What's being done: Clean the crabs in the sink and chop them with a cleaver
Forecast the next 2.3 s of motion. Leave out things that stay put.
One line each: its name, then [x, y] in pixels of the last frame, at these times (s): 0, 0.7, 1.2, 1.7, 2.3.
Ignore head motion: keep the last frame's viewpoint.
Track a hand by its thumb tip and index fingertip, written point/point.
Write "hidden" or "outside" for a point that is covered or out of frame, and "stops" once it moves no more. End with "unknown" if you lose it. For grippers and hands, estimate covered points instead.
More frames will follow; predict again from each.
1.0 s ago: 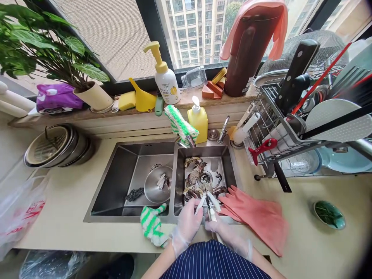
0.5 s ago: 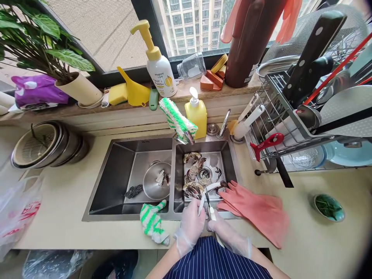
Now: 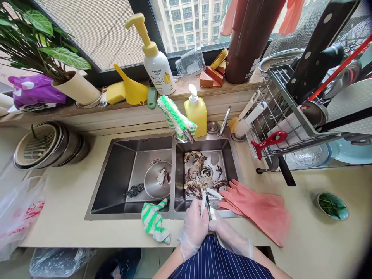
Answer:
pale jointed crab leg: [205, 196] [208, 198] [206, 196] [202, 206] hidden
left hand: [203, 209]/[204, 208] [209, 209]/[208, 208] [204, 207]/[205, 206] [200, 211]/[202, 212] [202, 201]/[205, 201]

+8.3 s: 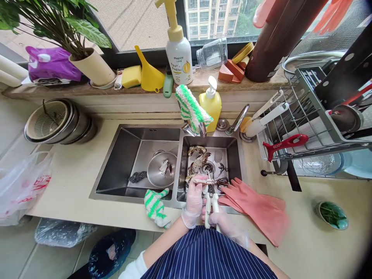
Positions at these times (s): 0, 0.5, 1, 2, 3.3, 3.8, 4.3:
white-handled kitchen shears: [212, 201] hidden hidden [239, 202] hidden [224, 214] [218, 215]
brown and white crab leg: [201, 181] [198, 175] [200, 179] [205, 188] [202, 179] [198, 176] [197, 177]
left hand: [204, 181]/[205, 179] [192, 169]/[197, 168] [201, 176]/[202, 168] [207, 190]/[205, 189] [201, 184]/[208, 174] [204, 175]/[208, 177] [202, 177]/[206, 178]

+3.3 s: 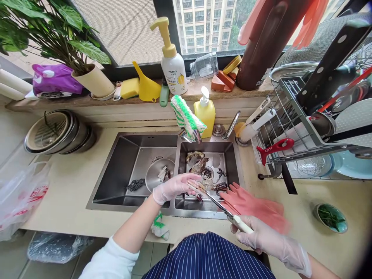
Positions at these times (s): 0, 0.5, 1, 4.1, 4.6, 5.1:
white-handled kitchen shears: hidden [221, 221] [216, 222] hidden hidden [206, 210]
brown and white crab leg: [198, 185] [195, 182] [193, 183] [191, 188] [189, 186] [189, 185]
left hand: [197, 190]/[204, 180] [200, 181]/[205, 182] [198, 183]/[203, 184] [193, 179]/[198, 181] [189, 179]/[195, 178] [188, 179]/[195, 179]

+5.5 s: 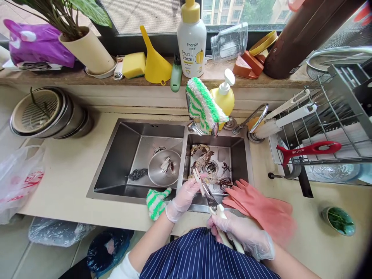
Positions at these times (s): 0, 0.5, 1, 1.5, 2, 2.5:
white-handled kitchen shears: [217, 209] [214, 213] [220, 217] [215, 217] [215, 219] [221, 221]
left hand: [204, 181]/[207, 174] [202, 184]/[206, 176] [209, 191]/[210, 181] [201, 192]/[205, 182] [199, 195]/[205, 185] [201, 198]/[207, 197]
right hand: [208, 216]/[211, 226] [205, 222]/[213, 229] [211, 223]/[215, 237] [208, 229]/[219, 238] [205, 233]/[219, 237] [218, 242]/[230, 249]

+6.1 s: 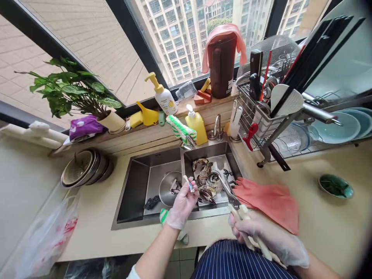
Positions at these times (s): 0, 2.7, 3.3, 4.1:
white-handled kitchen shears: [237, 205] [224, 203] [222, 203] [217, 200]
brown and white crab leg: [189, 184] [204, 181] [203, 183] [201, 183]
left hand: [190, 181]/[190, 178] [209, 180]/[210, 180] [206, 179]/[210, 182] [204, 179]/[206, 181]
right hand: [233, 226]/[231, 224] [218, 213]/[227, 214] [217, 212]/[224, 215] [213, 208]/[221, 209]

